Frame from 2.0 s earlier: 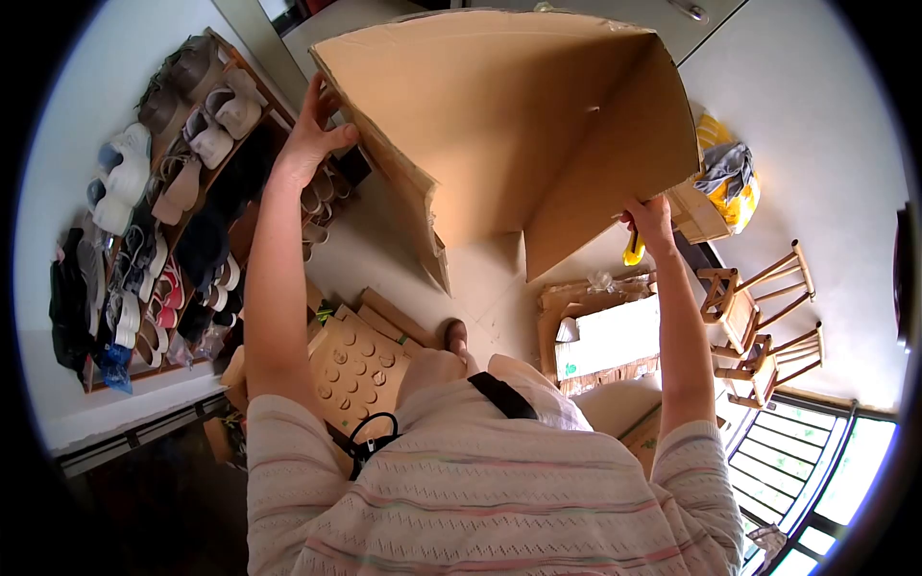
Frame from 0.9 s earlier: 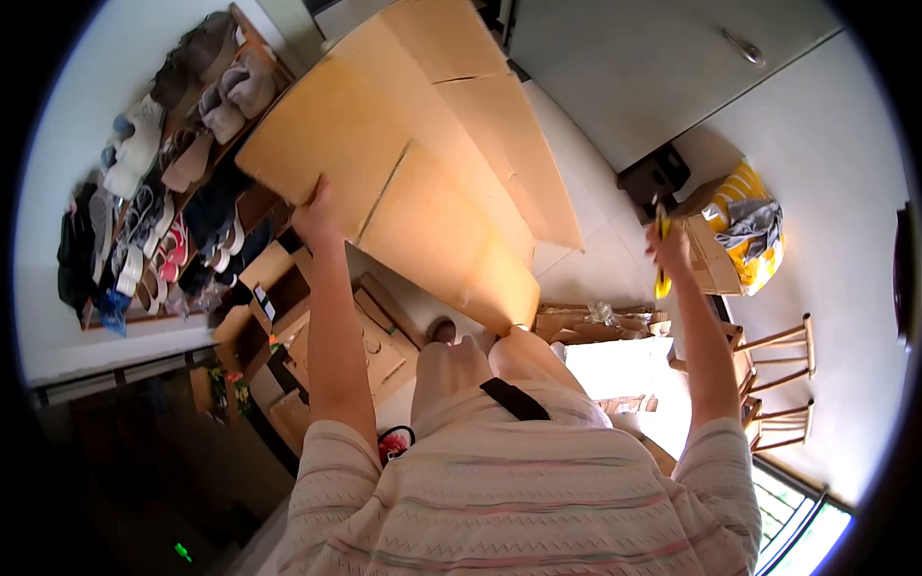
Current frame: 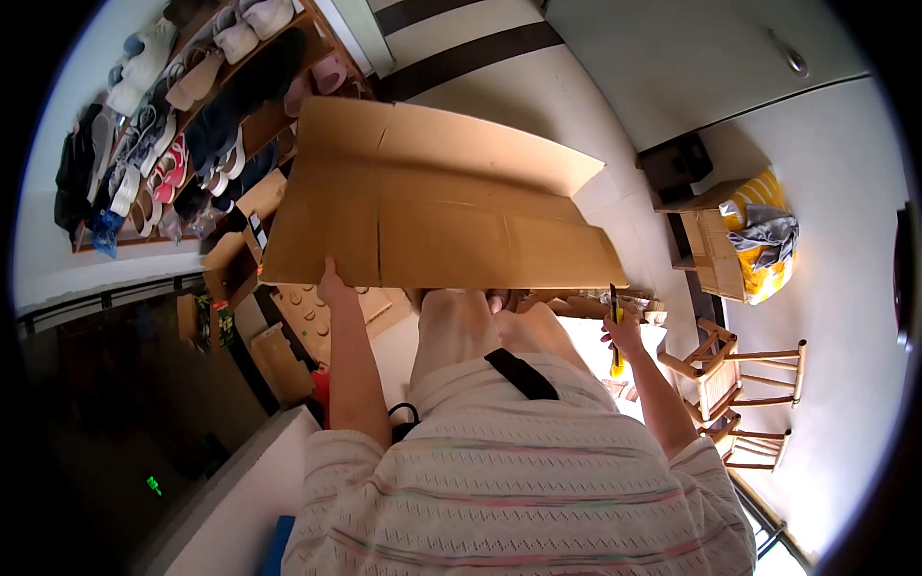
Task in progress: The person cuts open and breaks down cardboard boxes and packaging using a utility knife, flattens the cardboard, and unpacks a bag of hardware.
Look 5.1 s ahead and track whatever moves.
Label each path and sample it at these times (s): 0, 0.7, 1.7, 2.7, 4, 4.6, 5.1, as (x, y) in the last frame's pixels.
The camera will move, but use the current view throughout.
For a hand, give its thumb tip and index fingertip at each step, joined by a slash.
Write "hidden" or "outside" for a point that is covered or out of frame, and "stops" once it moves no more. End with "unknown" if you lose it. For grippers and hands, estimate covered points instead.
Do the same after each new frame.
large brown cardboard box: (439, 199) (450, 205) (475, 180) stops
yellow utility knife: (615, 328) (591, 346) (569, 333) (644, 228) (593, 65) (637, 43) (618, 38)
left hand: (328, 256)/(330, 258) (370, 285)/(374, 284) (373, 286)/(376, 280) (428, 194)/(426, 194) (412, 77)/(410, 82) (480, 169)/(477, 173) (475, 165)/(470, 170)
right hand: (604, 318)/(606, 320) (578, 341)/(580, 340) (555, 326)/(560, 326) (632, 223)/(634, 224) (580, 62)/(584, 66) (624, 45)/(629, 48) (609, 42)/(611, 43)

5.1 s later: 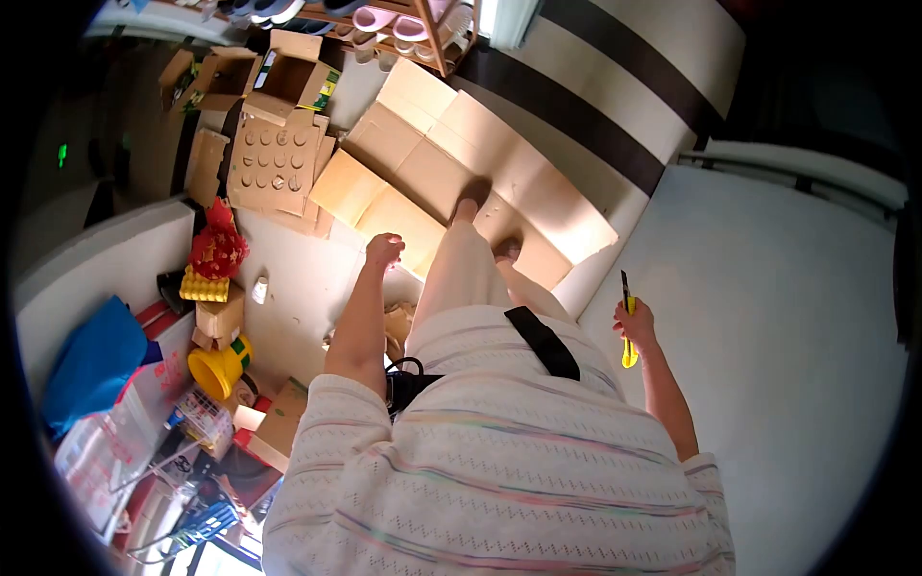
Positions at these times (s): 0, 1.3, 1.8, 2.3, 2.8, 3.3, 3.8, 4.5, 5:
yellow utility knife: (630, 314) (608, 248) (559, 293) (571, 269) (627, 227) (587, 274) (560, 252) (547, 212) (415, 157)
left hand: (403, 246)/(401, 241) (469, 345)/(467, 342) (472, 336)/(474, 330) (484, 340)/(487, 334) (537, 334)/(537, 330) (525, 342)/(523, 337) (515, 328)/(513, 324) (516, 276)/(513, 273) (489, 251)/(489, 247)
right hand: (618, 307)/(620, 307) (596, 257)/(598, 253) (557, 305)/(559, 296) (572, 280)/(571, 272) (627, 240)/(628, 233) (588, 285)/(593, 273) (559, 260)/(561, 248) (552, 217)/(546, 208) (421, 168)/(423, 160)

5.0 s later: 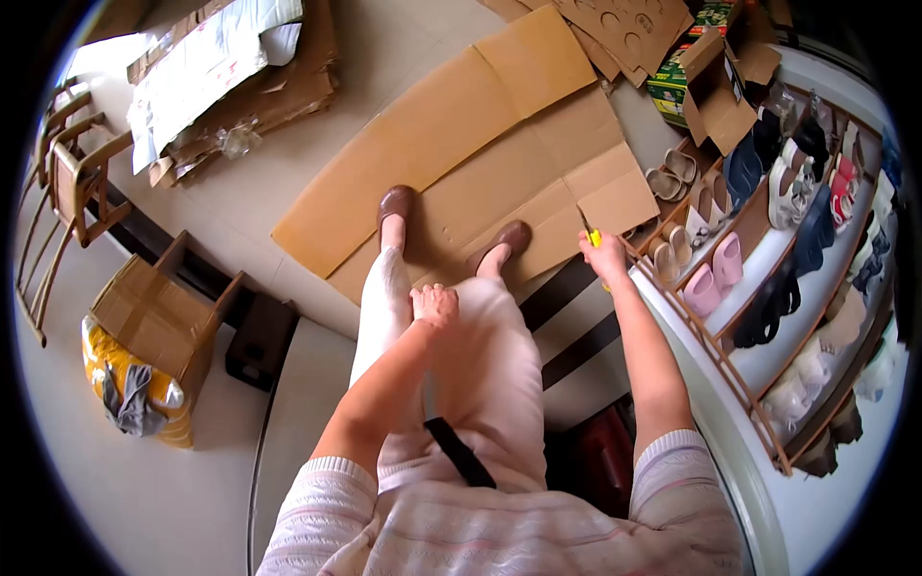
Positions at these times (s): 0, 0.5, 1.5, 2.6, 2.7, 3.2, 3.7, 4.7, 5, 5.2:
large brown cardboard box: (473, 161) (473, 161) (477, 168) (431, 198) (431, 198) (429, 195) (417, 193) (418, 191) stops
yellow utility knife: (594, 238) (602, 141) (624, 118) (484, 200) (485, 200) (485, 200) (463, 167) (503, 136) (531, 121) (530, 122)
left hand: (451, 304)/(450, 296) (515, 296)/(520, 281) (529, 262)/(540, 240) (512, 301)/(517, 286) (512, 301)/(518, 286) (492, 297)/(499, 280) (489, 302)/(499, 286) (487, 288)/(500, 273) stops
right hand: (579, 241)/(584, 241) (598, 146)/(601, 132) (616, 118)/(620, 103) (491, 205)/(487, 177) (493, 206)/(488, 178) (491, 205)/(486, 177) (466, 174)/(468, 147) (501, 142)/(493, 125) (524, 118)/(525, 102) (521, 121)/(521, 111)

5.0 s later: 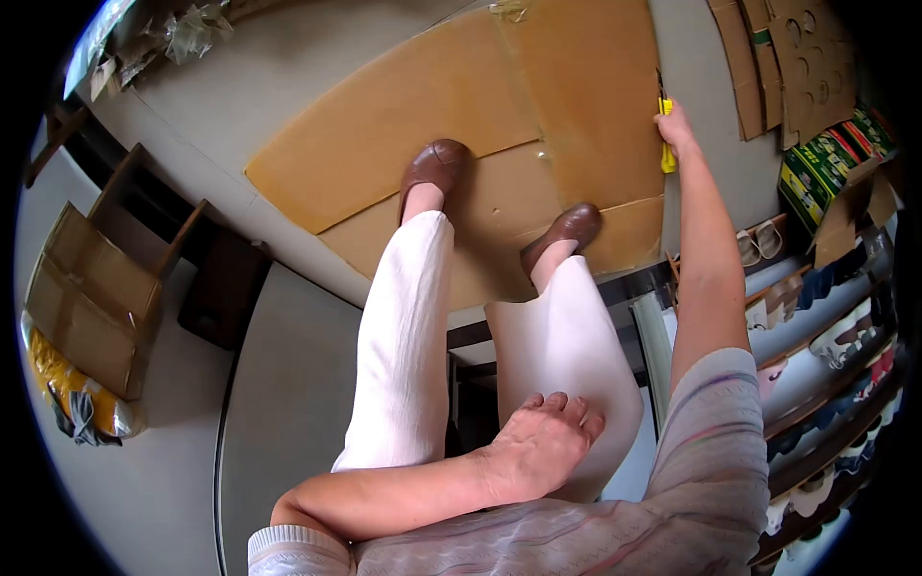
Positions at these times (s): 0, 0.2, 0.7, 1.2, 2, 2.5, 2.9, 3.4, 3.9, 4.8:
large brown cardboard box: (483, 151) (483, 150) (485, 157) (487, 176) (423, 238) (390, 213) (397, 221) (383, 230) (379, 244) (393, 246)
yellow utility knife: (666, 122) (666, 124) (675, 149) (670, 204) (540, 314) (482, 318) (396, 316) (403, 338) (479, 351) (406, 371)
left hand: (568, 446)/(589, 420) (569, 449)/(593, 419) (539, 447)/(548, 428) (529, 416)/(536, 394) (519, 367)/(483, 302) (486, 377)/(458, 295) (360, 310)/(360, 275) (348, 288)/(344, 270) (424, 307)/(366, 258) (339, 358)/(338, 333)
right hand: (661, 116)/(667, 93) (656, 118)/(658, 102) (652, 137)/(666, 120) (632, 211)/(674, 204) (511, 322)/(553, 303) (456, 336)/(487, 304) (394, 335)/(417, 296) (397, 349)/(409, 319) (452, 359)/(487, 335) (400, 386)/(416, 371)

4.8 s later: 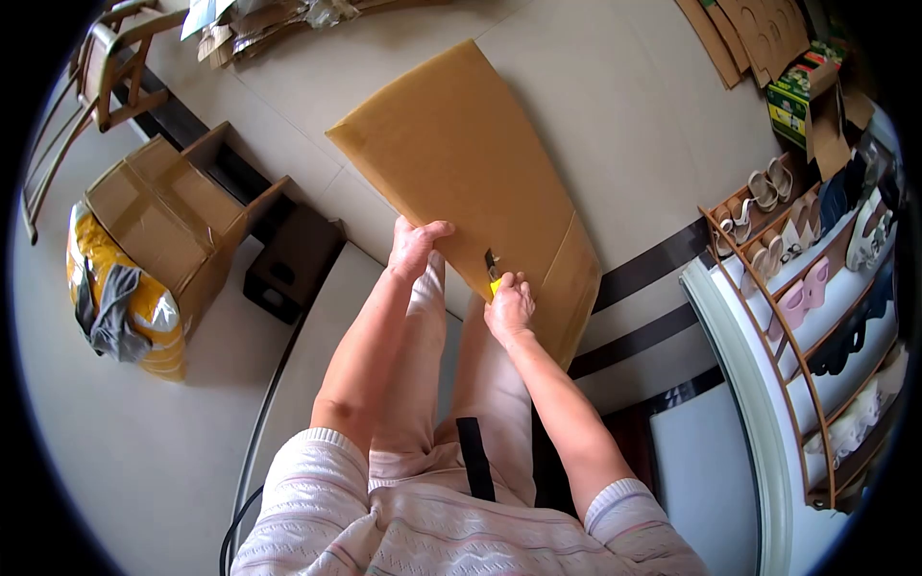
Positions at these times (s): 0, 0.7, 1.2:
large brown cardboard box: (475, 187) (487, 183) (497, 171)
yellow utility knife: (496, 282) (502, 391) (547, 418)
left hand: (447, 228)/(445, 211) (454, 215)/(451, 208) (501, 194)/(491, 178)
right hand: (489, 303)/(506, 280) (497, 395)/(501, 381) (538, 415)/(544, 399)

